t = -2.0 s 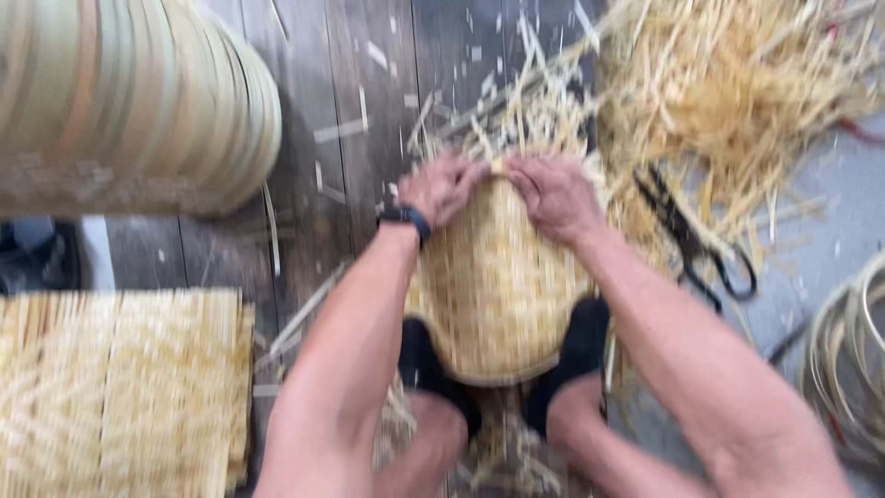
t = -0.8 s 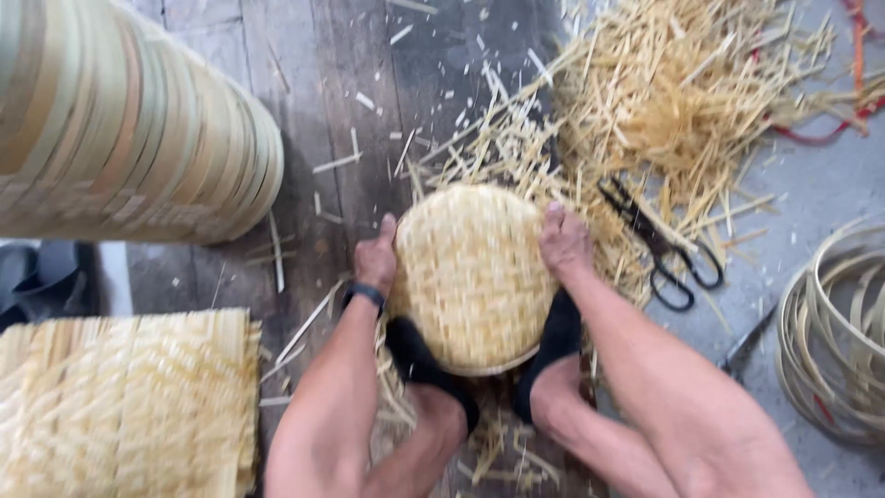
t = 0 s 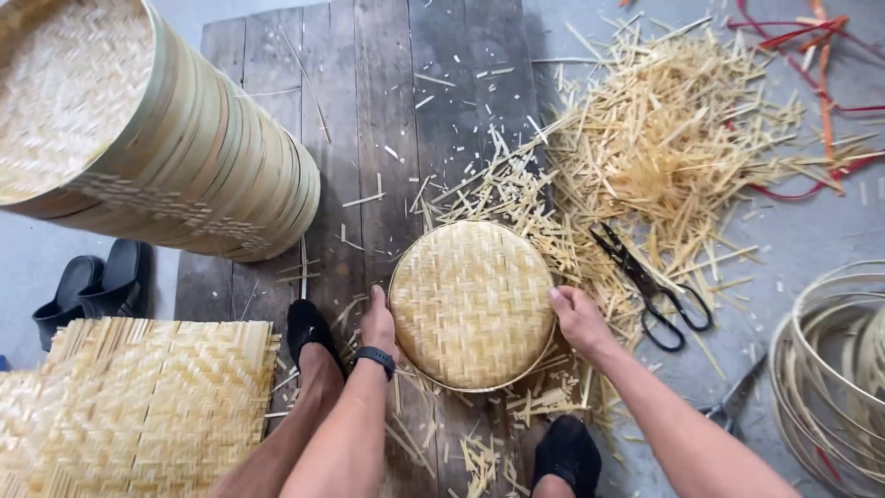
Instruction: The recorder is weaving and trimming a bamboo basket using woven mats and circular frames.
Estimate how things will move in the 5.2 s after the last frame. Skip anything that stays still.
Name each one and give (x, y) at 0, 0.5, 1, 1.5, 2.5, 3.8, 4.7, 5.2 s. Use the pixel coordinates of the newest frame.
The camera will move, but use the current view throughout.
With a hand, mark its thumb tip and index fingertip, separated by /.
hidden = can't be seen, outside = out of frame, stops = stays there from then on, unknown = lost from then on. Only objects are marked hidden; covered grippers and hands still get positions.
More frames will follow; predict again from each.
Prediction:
round woven bamboo tray with rim: (472, 306) (493, 314) (481, 332) (479, 311) (490, 319) (481, 328) stops
round wooden mold: hidden (493, 313) (481, 331) (478, 310) (489, 317) (482, 327) (486, 330) (481, 325)
black scissors: (646, 285) (646, 285) (629, 282) (627, 316) (606, 294) (580, 291) (549, 274) (550, 275)
left hand: (377, 281)/(391, 295) (352, 271)/(404, 274) (481, 314)/(429, 293) (532, 311)/(473, 266) (531, 354)/(521, 289) (531, 361)/(494, 305) (509, 400)/(512, 332) (536, 328)/(476, 288)
right hand: (547, 291)/(556, 287) (603, 253)/(560, 266) (640, 309)/(663, 292) (615, 346)/(644, 342) (626, 310)/(642, 315) (607, 296)/(625, 305) (581, 291)/(595, 281) (584, 296)/(598, 290)

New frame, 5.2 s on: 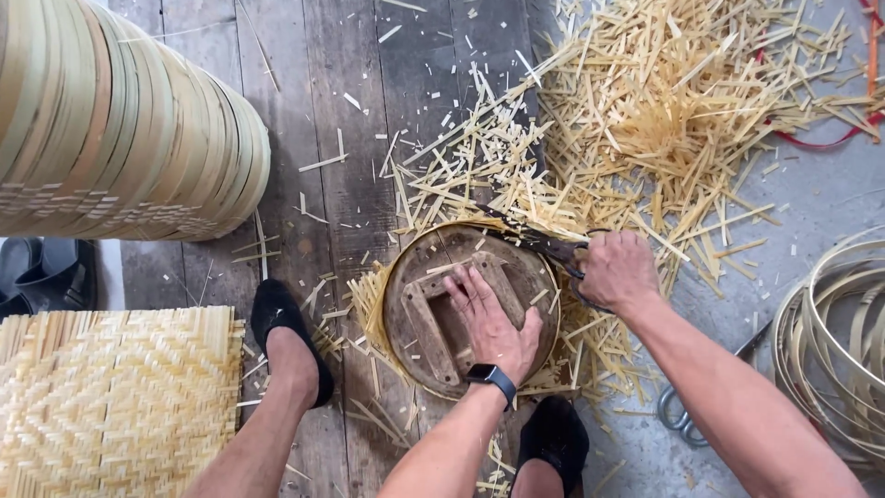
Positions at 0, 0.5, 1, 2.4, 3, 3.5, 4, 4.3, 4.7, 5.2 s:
round woven bamboo tray with rim: (470, 311) (467, 311) (472, 314) (474, 314) (479, 318) (479, 317) (478, 323) (481, 324) (479, 326) (474, 331)
round wooden mold: (470, 311) (467, 313) (472, 315) (474, 315) (479, 318) (479, 317) (478, 323) (481, 324) (479, 326) (474, 331)
black scissors: (553, 248) (548, 250) (578, 285) (598, 278) (593, 273) (592, 297) (581, 280) (554, 258) (576, 270) (605, 238)
left hand: (534, 313)/(465, 270) (517, 340)/(478, 274) (515, 367)/(503, 287) (530, 339)/(482, 283) (527, 368)/(499, 294) (527, 367)/(497, 293) (521, 372)/(497, 296) (514, 385)/(506, 307) (491, 394)/(509, 316) (462, 404)/(502, 336)
right hand: (591, 271)/(607, 263) (569, 263)/(593, 251) (587, 312)/(618, 295) (617, 283)/(642, 290) (603, 294)/(629, 286) (622, 315)/(639, 335) (619, 292)/(628, 292) (580, 284)/(609, 274) (614, 284)/(636, 278) (635, 251)/(650, 266)

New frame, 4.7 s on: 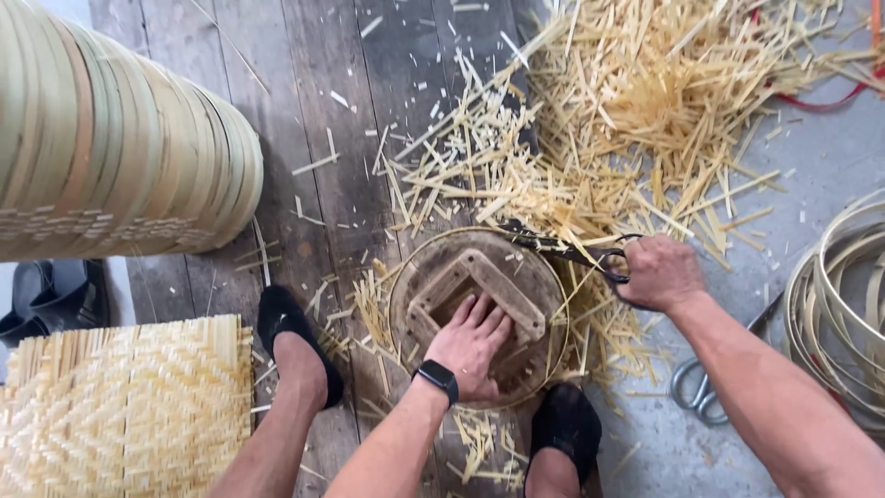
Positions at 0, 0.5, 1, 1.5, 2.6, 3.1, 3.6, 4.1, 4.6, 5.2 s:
round woven bamboo tray with rim: (478, 317) (474, 322) (474, 322) (474, 322) (470, 329) (467, 324) (472, 324) (481, 321) (474, 276) (478, 243)
round wooden mold: (478, 317) (474, 322) (474, 322) (474, 322) (478, 329) (473, 324) (473, 323) (477, 323) (472, 281) (505, 282)
black scissors: (574, 253) (603, 217) (683, 226) (655, 193) (650, 245) stops
left hand: (493, 383)/(507, 305) (465, 396)/(502, 325) (471, 391)/(505, 327) (480, 384)/(512, 325) (524, 240)/(502, 243) (531, 252)/(509, 250) (410, 269)/(401, 267) (399, 342)/(397, 342) (442, 362)/(433, 362) (451, 340)/(427, 306)
right hand: (613, 265)/(635, 258) (633, 230)/(649, 244) (663, 257)/(702, 276) (640, 223)/(640, 245) (592, 306)/(592, 304) (556, 316)/(559, 313) (552, 349)/(555, 343) (551, 346)/(558, 335) (548, 330)/(554, 328) (500, 284)/(486, 255)

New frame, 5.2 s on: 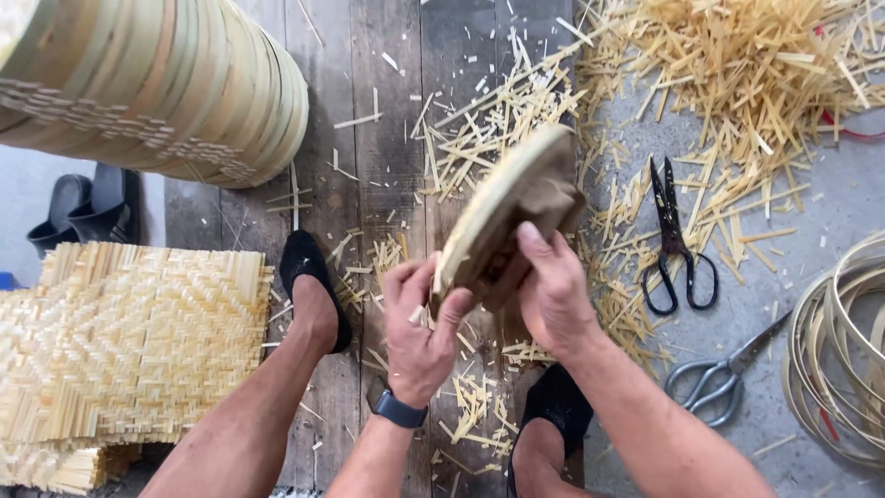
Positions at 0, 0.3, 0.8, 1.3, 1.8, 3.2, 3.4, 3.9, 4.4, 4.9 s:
round woven bamboo tray with rim: (495, 208) (498, 204) (445, 240) (475, 225) outside hidden hidden hidden hidden hidden
round wooden mold: (523, 228) (587, 314) (512, 325) (432, 307) stops
square woven bamboo mat: (145, 343) (145, 343) (145, 343) (145, 343) (145, 343) (155, 348) (142, 364) (497, 292) (491, 257) (533, 269)
left hand: (461, 293)/(440, 261) (428, 262)/(422, 223) (349, 182)/(358, 193) (502, 334)/(520, 289) outside (253, 378)/(233, 360) (184, 383)/(189, 394) (428, 399)/(434, 381) (412, 267)/(400, 265) (504, 341)/(505, 341)
right hand: (514, 241)/(502, 217) (631, 257)/(576, 230) (582, 306)/(530, 298) (569, 336)/(543, 342) (588, 329)/(569, 338) (611, 303)/(594, 321) (611, 308)/(597, 320) (600, 279)/(590, 278) (575, 268)/(619, 245) (495, 314)/(490, 267)

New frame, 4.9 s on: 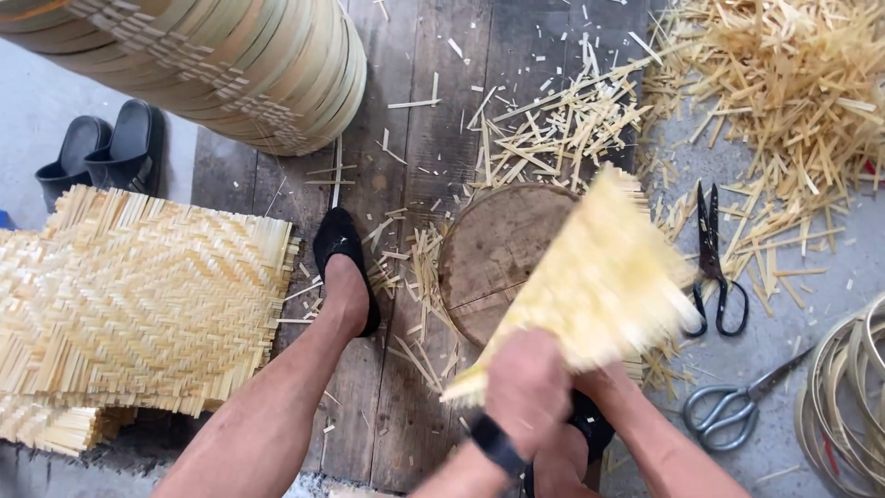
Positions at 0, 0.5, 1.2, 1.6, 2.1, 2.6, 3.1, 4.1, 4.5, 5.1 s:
square woven bamboo mat: (595, 290) (542, 273) stops
thin bamboo hoop: hidden hidden outside (794, 243) (636, 211) (609, 287) outside (604, 223) (576, 308) (539, 273)
left hand: (550, 357)/(554, 358) (452, 271)/(431, 260) (503, 248)/(458, 205) (485, 218)/(525, 197) (427, 221)/(467, 243) (444, 229)/(469, 251) (529, 275)/(554, 322) (390, 216)/(420, 253) (423, 204)/(428, 237) (443, 263)/(438, 255)
right hand: (528, 330)/(532, 282) (538, 331)/(544, 282) outside outside (866, 254)/(798, 296) (786, 203)/(791, 259) (563, 350)/(577, 306) (849, 267)/(766, 256) (767, 261)/(706, 271) (632, 273)/(639, 253)

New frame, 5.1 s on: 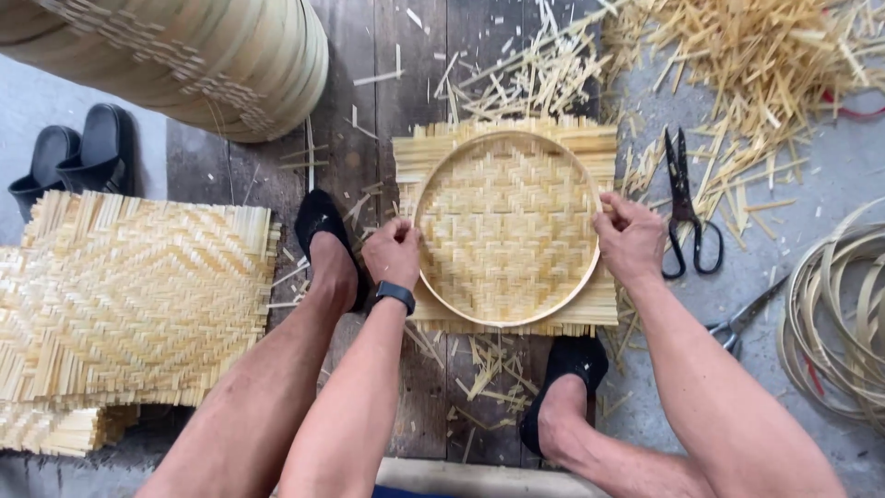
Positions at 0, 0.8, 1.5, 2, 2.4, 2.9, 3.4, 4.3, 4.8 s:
square woven bamboo mat: (506, 227) (506, 227) (509, 179) (512, 215) (505, 225) (494, 238) (493, 215) (503, 247) (501, 264)
thin bamboo hoop: (507, 228) (509, 222) (517, 187) (511, 223) (505, 230) (493, 240) (493, 216) (504, 246) (502, 263)
left hand: (413, 230)/(408, 222) (419, 216)/(411, 214) (511, 107)/(503, 69) (504, 129)/(497, 138) (492, 127)/(474, 153) (425, 156)/(417, 180) (374, 177)/(371, 185) (436, 225)/(429, 220) (455, 218)/(399, 206)
right hand: (594, 217)/(600, 198) (598, 214)/(609, 206) (468, 302)/(476, 241) (522, 140)/(524, 127) (568, 139)/(565, 150) (579, 157)/(569, 189) (670, 202)/(649, 213) (590, 240)/(580, 238) (607, 239)/(621, 240)

